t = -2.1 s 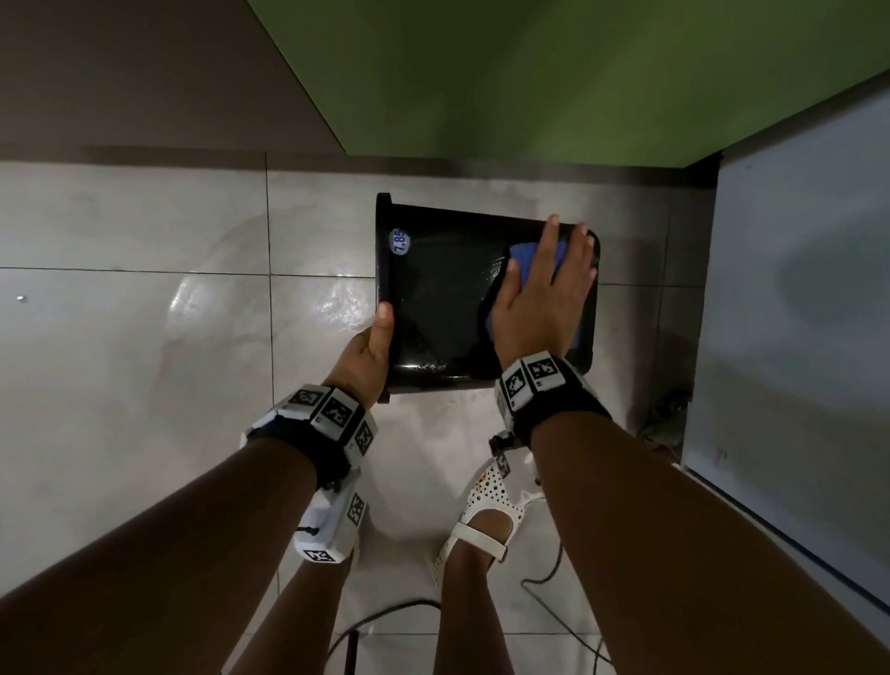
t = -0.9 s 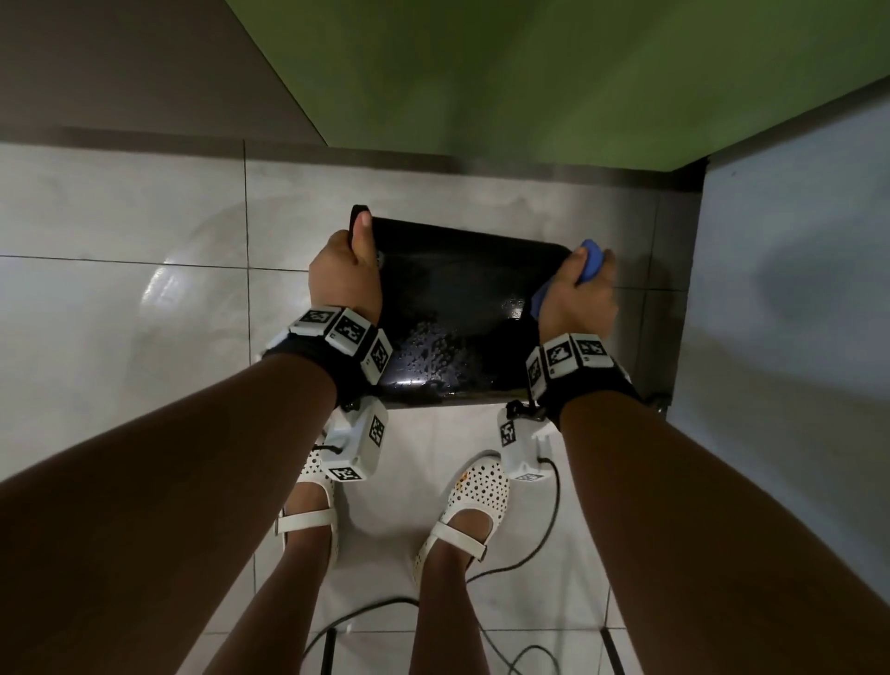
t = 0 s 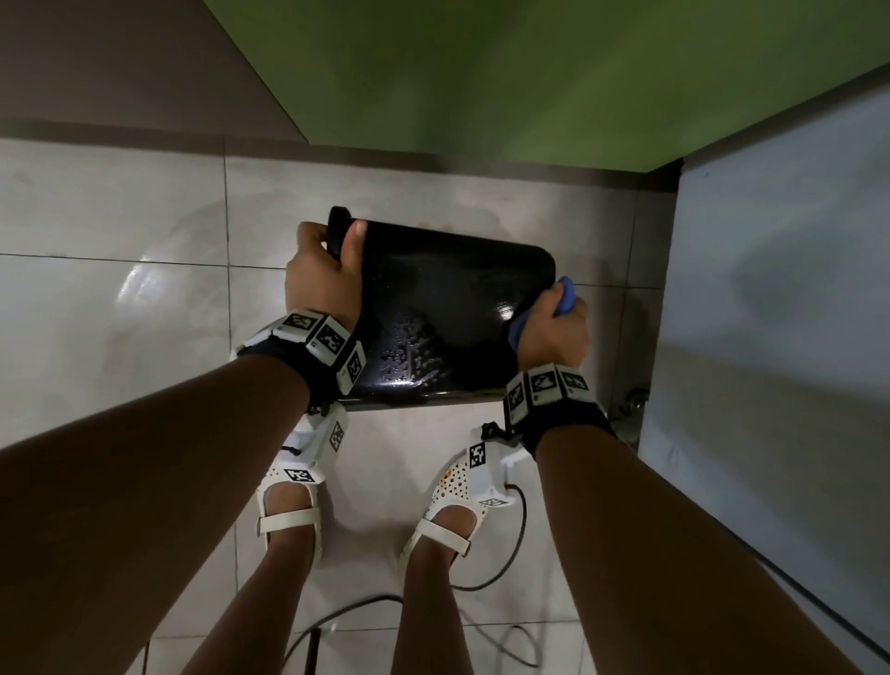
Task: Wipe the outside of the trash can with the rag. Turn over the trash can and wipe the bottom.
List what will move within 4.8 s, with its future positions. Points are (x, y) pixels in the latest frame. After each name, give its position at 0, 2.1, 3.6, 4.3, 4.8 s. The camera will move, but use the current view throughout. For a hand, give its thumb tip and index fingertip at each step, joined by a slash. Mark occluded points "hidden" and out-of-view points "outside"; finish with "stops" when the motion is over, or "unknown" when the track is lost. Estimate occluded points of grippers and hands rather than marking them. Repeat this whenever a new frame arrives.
black plastic trash can: (442, 313) (427, 332) (438, 335) (417, 324) (423, 317)
blue rag: (545, 309) (525, 336) (395, 264) (427, 228) (399, 228)
left hand: (357, 214)/(335, 233) (330, 231)/(389, 287) (339, 255)/(364, 239) (310, 273)/(310, 274) (341, 253)/(346, 235)
right hand: (558, 284)/(556, 295) (532, 264)/(513, 290) (367, 269)/(365, 197) (409, 226)/(414, 161) (325, 209)/(349, 170)

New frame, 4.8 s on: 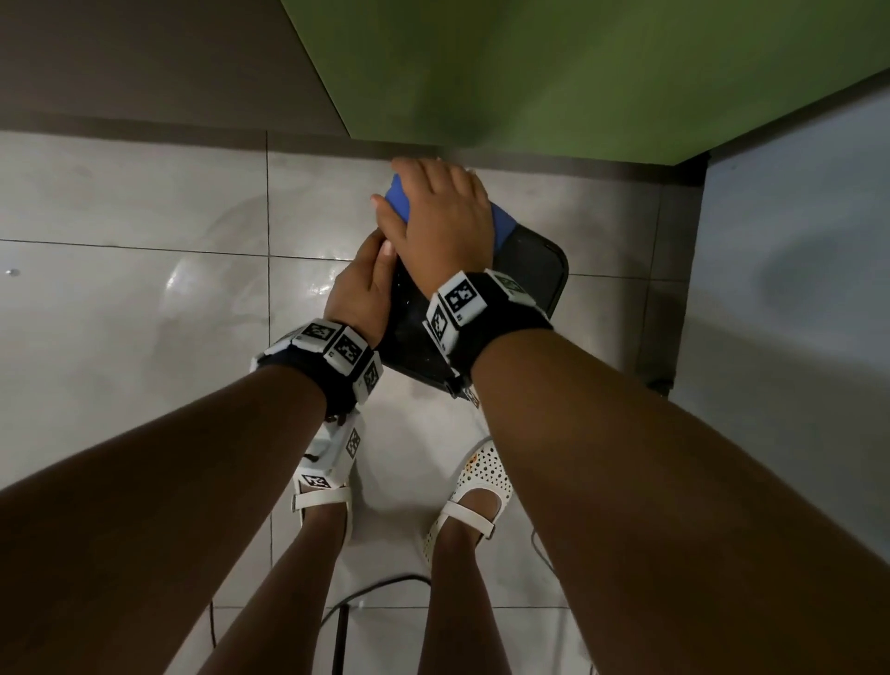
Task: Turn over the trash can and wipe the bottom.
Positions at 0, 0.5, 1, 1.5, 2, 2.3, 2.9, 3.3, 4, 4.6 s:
black plastic trash can: (462, 299) (472, 295) (461, 292) (464, 285) (470, 298) (471, 301) (470, 289) (469, 289) (468, 292) (475, 287)
blue rag: (442, 214) (538, 245) (444, 216) (532, 244) (480, 212) (481, 216) (526, 247) (548, 276) (490, 207) (534, 241)
left hand: (389, 237)/(390, 222) (387, 239)/(388, 221) (383, 237)/(383, 209) (374, 243)/(363, 207) (403, 220)/(409, 203) (404, 222)/(414, 210) (409, 221)/(417, 194) (403, 224)/(410, 203) (400, 206)/(417, 206) (407, 208)/(418, 204)
right hand: (377, 196)/(398, 161) (497, 211)/(535, 194) (391, 193)/(423, 157) (490, 199)/(532, 182) (412, 184)/(427, 162) (420, 186)/(439, 160) (469, 195)/(508, 182) (513, 222)/(567, 222) (425, 206)/(437, 167) (486, 201)/(527, 177)

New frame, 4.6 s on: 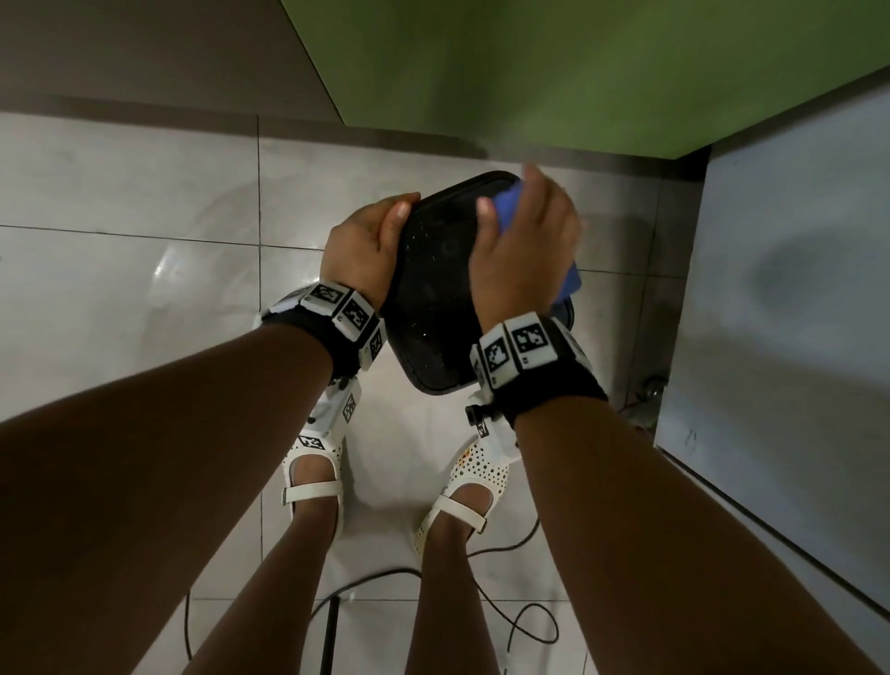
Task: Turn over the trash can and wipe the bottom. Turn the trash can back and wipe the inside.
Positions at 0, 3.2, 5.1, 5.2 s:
black plastic trash can: (470, 283) (464, 304) (471, 286) (471, 288)
blue rag: (533, 237) (574, 282) (560, 406) (601, 359)
left hand: (401, 200)/(413, 195) (387, 196)/(407, 263) unknown
right hand: (483, 194)/(526, 169) (537, 224)/(531, 254) (574, 356)/(574, 348) (596, 330)/(606, 321)

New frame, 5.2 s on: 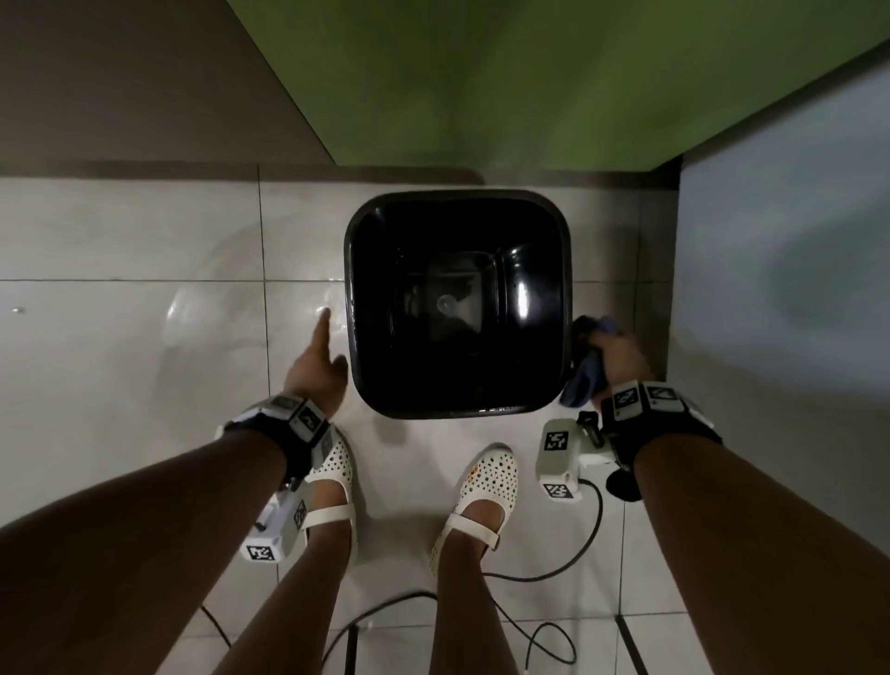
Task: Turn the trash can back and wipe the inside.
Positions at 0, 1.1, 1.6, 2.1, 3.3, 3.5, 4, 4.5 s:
black plastic trash can: (458, 303) (465, 338) (467, 336) (466, 337) (462, 336) (468, 338) (458, 334) (455, 316)
blue rag: (587, 362) (508, 232) (513, 234) (547, 243) (552, 282) (574, 301) (513, 251) (569, 291)
left hand: (349, 351)/(334, 311) (397, 220)/(403, 238) (399, 223)/(404, 232) (390, 227)/(387, 242) (394, 259)/(390, 260) (400, 259)/(397, 258) (396, 254)/(384, 247) (369, 254)/(366, 257)
right hand: (580, 335)/(588, 325) (444, 204)/(469, 208) (457, 199)/(472, 201) (555, 195)/(577, 208) (553, 243)/(576, 255) (601, 265)/(609, 281) (417, 189)/(444, 187) (580, 261)/(605, 279)

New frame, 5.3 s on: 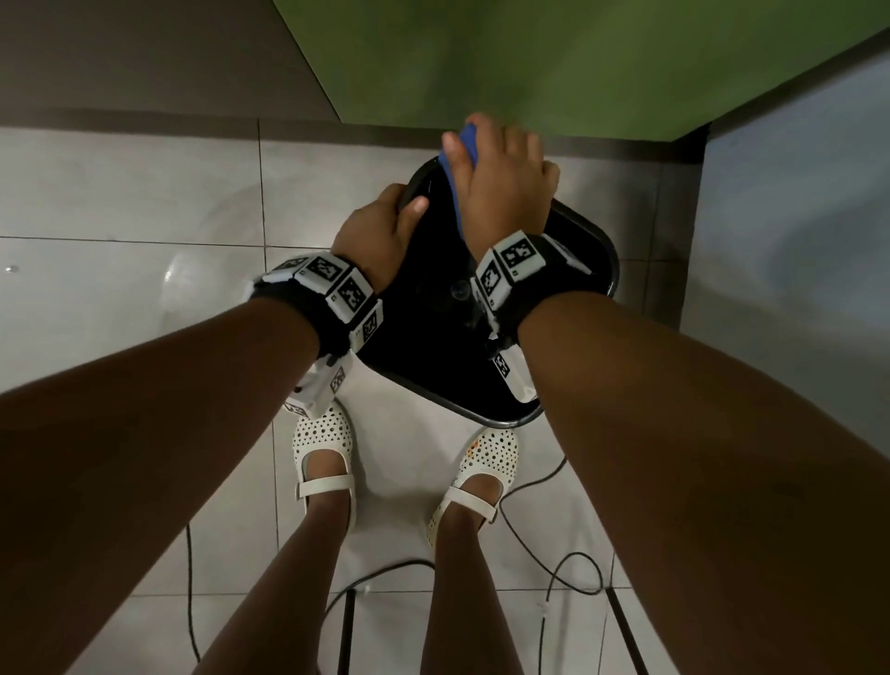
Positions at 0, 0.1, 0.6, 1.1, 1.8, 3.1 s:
black plastic trash can: (476, 292) (479, 292) (482, 288) (479, 282) (477, 274) (479, 290)
blue rag: (470, 167) (465, 157) (574, 227) (492, 163) (560, 304) (555, 211)
left hand: (421, 195)/(409, 199) (416, 196)/(406, 204) (419, 193)/(412, 196) (406, 192)/(396, 192) (374, 214)/(368, 214) (395, 189)/(392, 191)
right hand: (446, 134)/(469, 128) (441, 135)/(464, 144) (584, 188)/(606, 191) (444, 149)/(476, 137) (611, 279)/(606, 299) (577, 165)/(593, 179)

